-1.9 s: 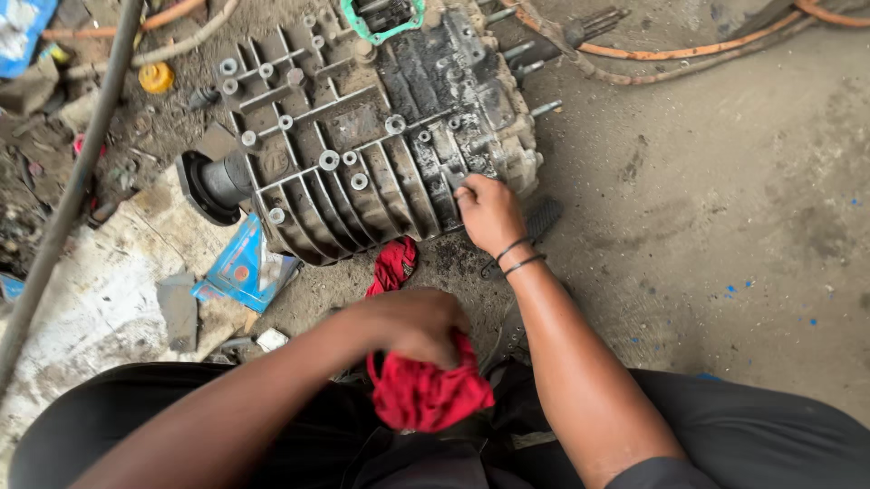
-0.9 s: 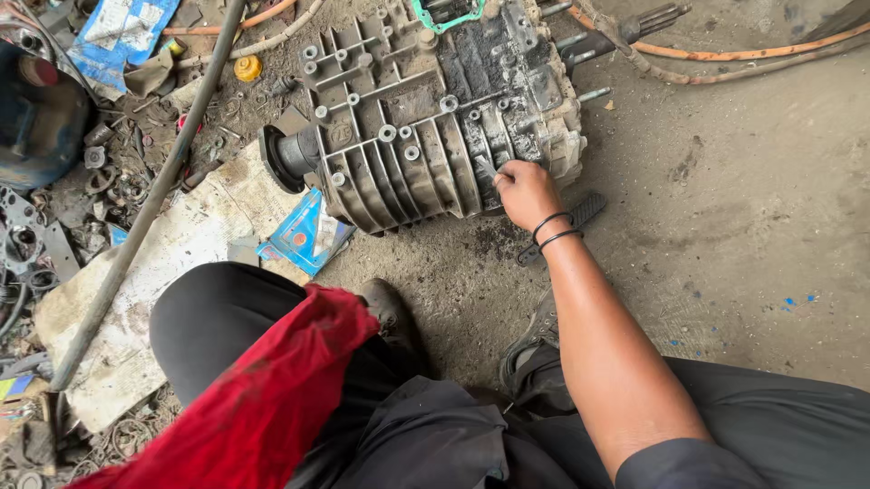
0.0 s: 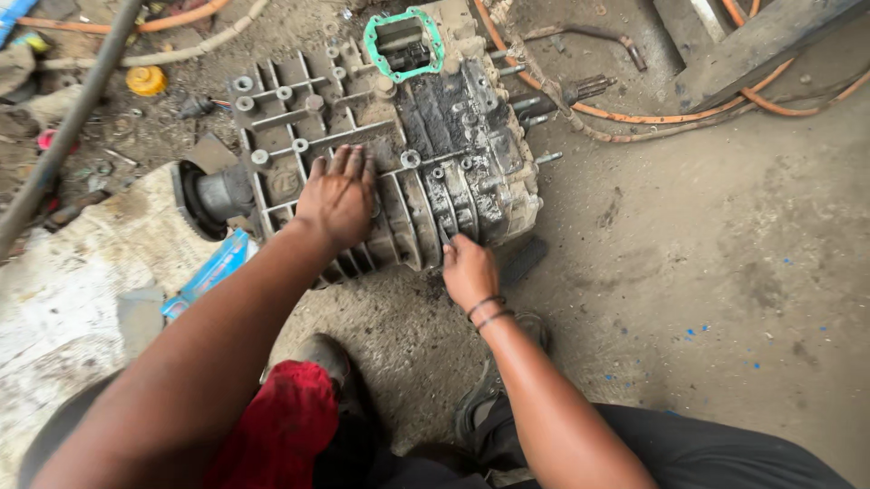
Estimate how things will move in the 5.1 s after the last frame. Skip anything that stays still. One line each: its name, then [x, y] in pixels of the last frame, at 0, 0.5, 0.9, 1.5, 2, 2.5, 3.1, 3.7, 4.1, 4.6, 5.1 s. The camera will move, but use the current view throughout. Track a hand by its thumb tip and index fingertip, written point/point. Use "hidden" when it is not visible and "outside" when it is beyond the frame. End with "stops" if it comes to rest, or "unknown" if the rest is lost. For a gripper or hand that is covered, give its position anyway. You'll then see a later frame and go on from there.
thin metal chisel: [443, 234] [454, 235] [459, 232] [444, 231] [440, 227] [436, 223] [457, 218] [486, 238] [487, 238] [483, 244] [482, 243]
left hand: [355, 201]/[370, 149] [356, 210]/[373, 154] [376, 225]/[371, 158] [370, 220]/[370, 157] stops
right hand: [446, 245]/[452, 252] [461, 241]/[462, 249] [465, 242]/[466, 252] [447, 243]/[451, 253] [446, 243]/[448, 248] [440, 230]/[439, 234] [461, 229]/[457, 234] [491, 239]/[490, 244] [487, 248]/[484, 255] [481, 251]/[477, 262] [482, 251]/[478, 265]

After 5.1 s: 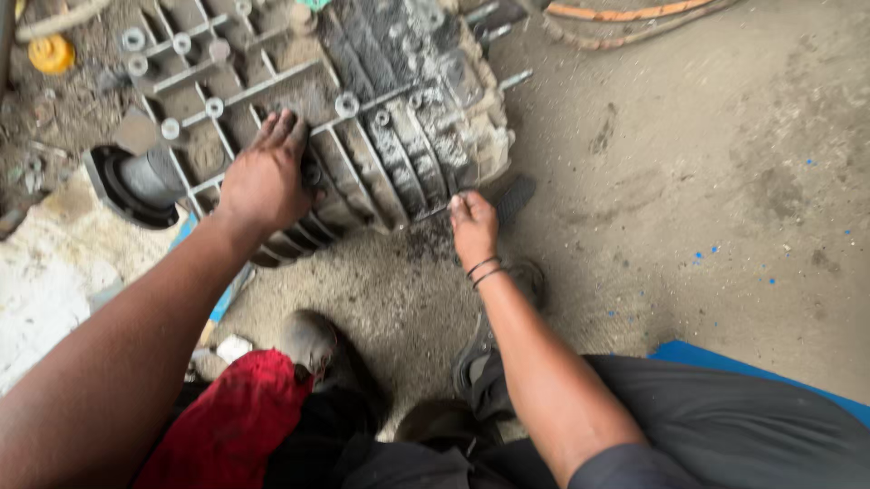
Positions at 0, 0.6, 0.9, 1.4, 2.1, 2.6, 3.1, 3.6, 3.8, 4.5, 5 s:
thin metal chisel: [453, 189] [453, 186] [446, 166] [453, 180] [455, 182] [454, 180] [449, 181] [449, 183] [450, 182] [454, 183] [458, 195]
left hand: [314, 191]/[295, 114] [314, 194]/[295, 114] [311, 194]/[294, 116] [317, 195]/[294, 115] [320, 189]/[297, 107] [315, 176]/[310, 98] [370, 208]/[379, 135] [366, 216]/[383, 144] stops
right hand: [454, 197]/[453, 213] [455, 196]/[457, 219] [447, 174]/[454, 184] [454, 189]/[459, 211] [455, 192]/[460, 218] [455, 191]/[457, 214] [448, 191]/[449, 214] [452, 194]/[451, 217] [455, 192]/[459, 215] [454, 192]/[458, 212] [460, 205]/[462, 228]

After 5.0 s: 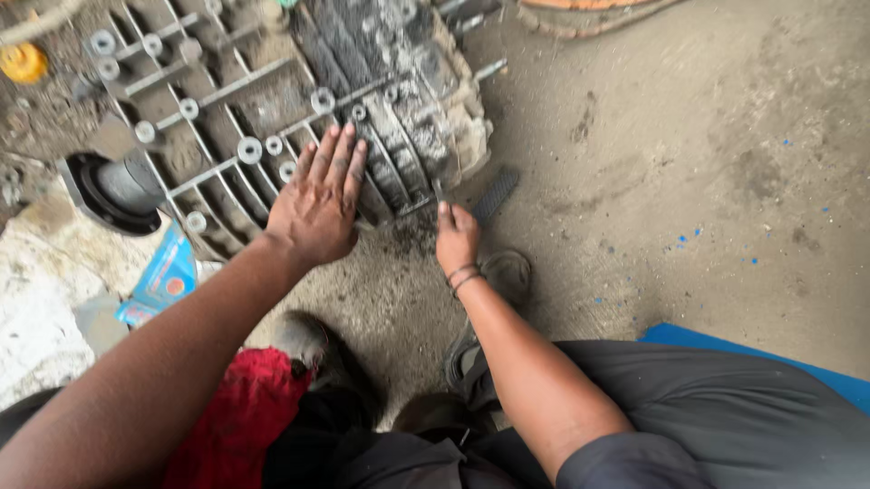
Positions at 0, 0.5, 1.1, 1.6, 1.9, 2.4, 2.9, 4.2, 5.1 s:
thin metal chisel: [440, 193] [440, 195] [458, 178] [434, 178] [432, 180] [441, 186] [445, 178] [440, 240] [465, 267]
right hand: [443, 203]/[446, 225] [444, 206]/[443, 222] [471, 183]/[482, 185] [459, 181]/[468, 189] [455, 183]/[459, 191] [458, 189]/[465, 201] [456, 185]/[458, 198] [461, 243]/[469, 246] [468, 216]/[474, 204]

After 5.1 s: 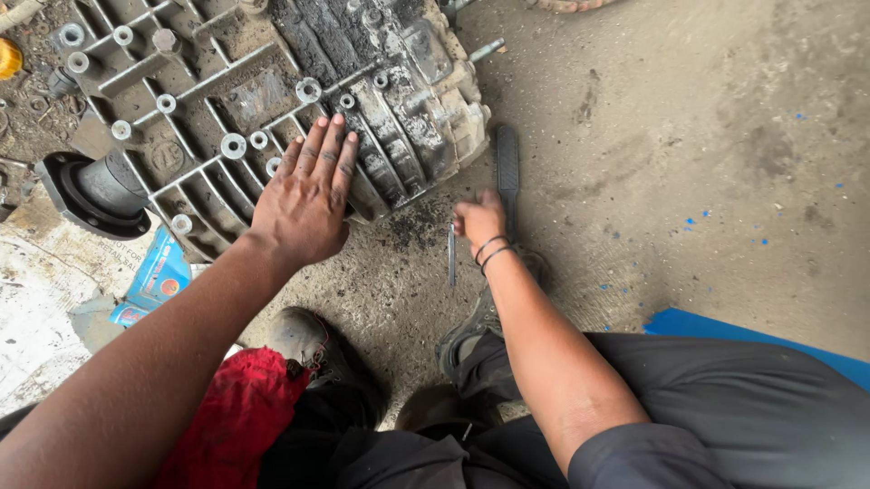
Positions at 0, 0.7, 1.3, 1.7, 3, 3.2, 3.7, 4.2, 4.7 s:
right hand: [458, 208]/[464, 195] [434, 167]/[428, 172] [432, 166]/[433, 177] [434, 168]/[436, 168] [440, 151]/[442, 143] [439, 138]/[443, 138] [435, 145]/[435, 146] stops

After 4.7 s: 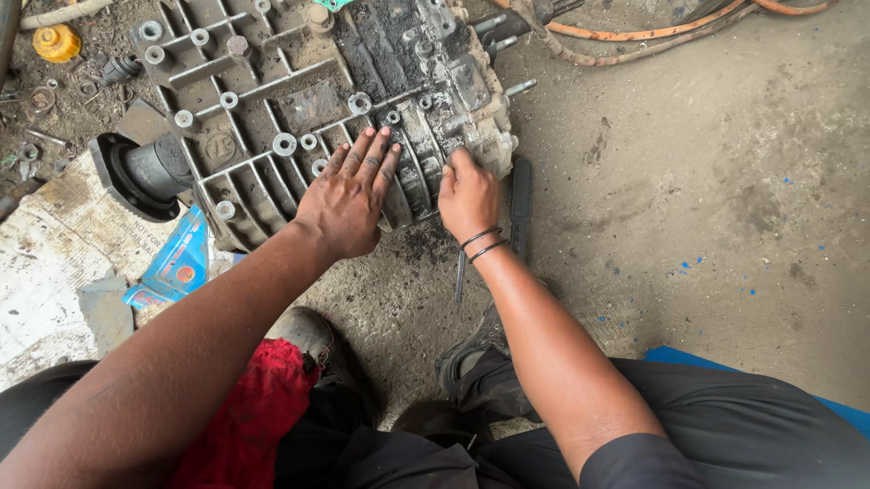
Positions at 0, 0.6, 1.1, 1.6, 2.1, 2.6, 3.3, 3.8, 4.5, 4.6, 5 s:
black wire brush: [521, 206] [521, 206] [521, 206] [521, 206] [521, 206] [515, 209] [510, 211] [533, 186] [483, 138] stops
small thin metal pick: hidden hidden hidden hidden [455, 163] [442, 150] hidden hidden hidden hidden hidden
left hand: [373, 222]/[392, 147] [371, 221]/[393, 148] [372, 222]/[392, 148] [372, 220]/[392, 147] [383, 216]/[386, 143] [437, 158]/[438, 147] [435, 159]/[440, 155] [436, 154]/[440, 149] stops
right hand: [454, 166]/[456, 171] [454, 169]/[457, 173] [468, 171]/[466, 175] [459, 174]/[460, 175] [462, 166]/[461, 162] [445, 147]/[442, 153] [498, 241]/[511, 253] [515, 215]/[516, 220] [459, 196]/[473, 185] [465, 200]/[483, 187] [483, 204]/[496, 191]

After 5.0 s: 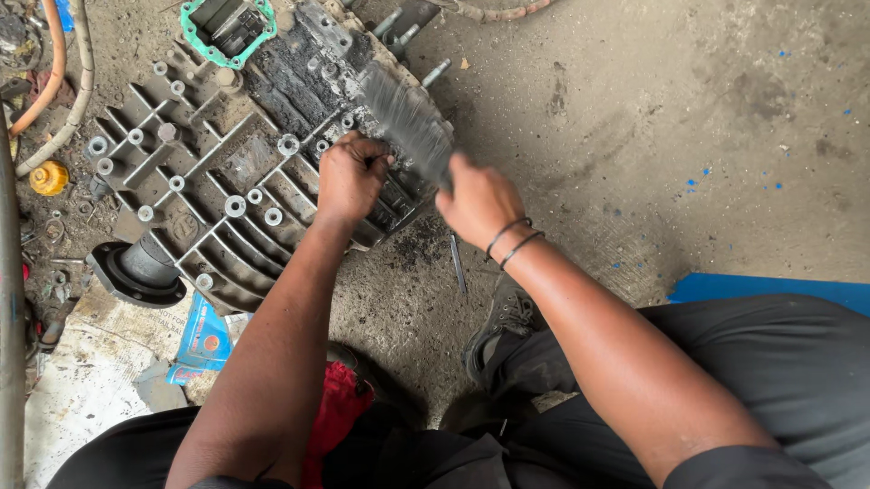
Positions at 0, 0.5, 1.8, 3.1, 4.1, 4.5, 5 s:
black wire brush: [413, 132] [428, 123] [362, 129] [399, 108] [402, 154] [411, 121] [394, 135]
right hand: [446, 193]/[455, 176] [436, 183]/[457, 175] [422, 180]/[423, 178] [425, 153]/[438, 152] [423, 179]/[434, 178] [426, 167]/[437, 167] [430, 180]/[439, 178]

